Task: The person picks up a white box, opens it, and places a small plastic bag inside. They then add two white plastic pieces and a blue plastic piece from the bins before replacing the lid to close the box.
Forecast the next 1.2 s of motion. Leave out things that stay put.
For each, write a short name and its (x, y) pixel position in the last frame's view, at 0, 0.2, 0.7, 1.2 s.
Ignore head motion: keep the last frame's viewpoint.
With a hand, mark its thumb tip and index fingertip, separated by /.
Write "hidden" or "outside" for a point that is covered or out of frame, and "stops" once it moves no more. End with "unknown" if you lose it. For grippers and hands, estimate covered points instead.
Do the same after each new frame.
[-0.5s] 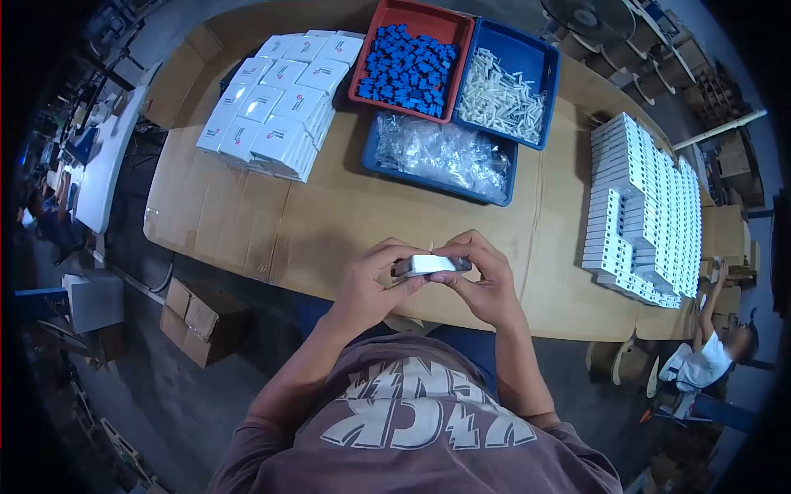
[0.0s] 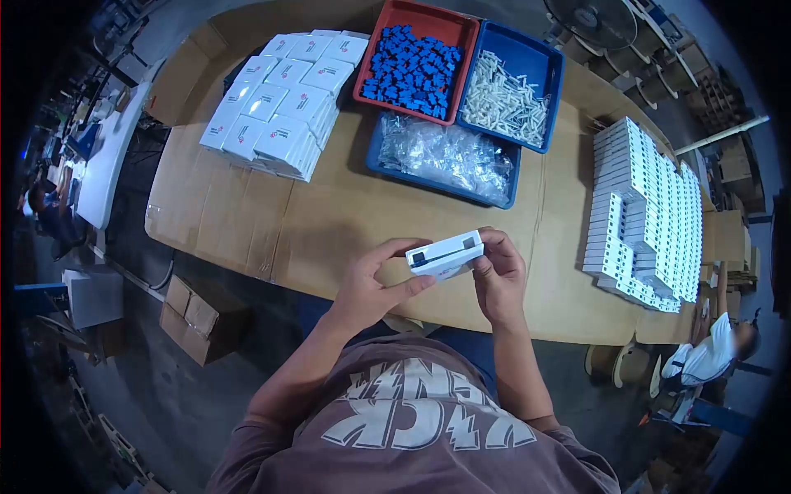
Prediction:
left hand: (429, 277)/(425, 242) (425, 277)/(422, 245) (423, 282)/(428, 255) (425, 285)/(431, 258)
right hand: (471, 257)/(473, 238) (465, 258)/(468, 232) (437, 277)/(443, 257) (436, 282)/(446, 263)

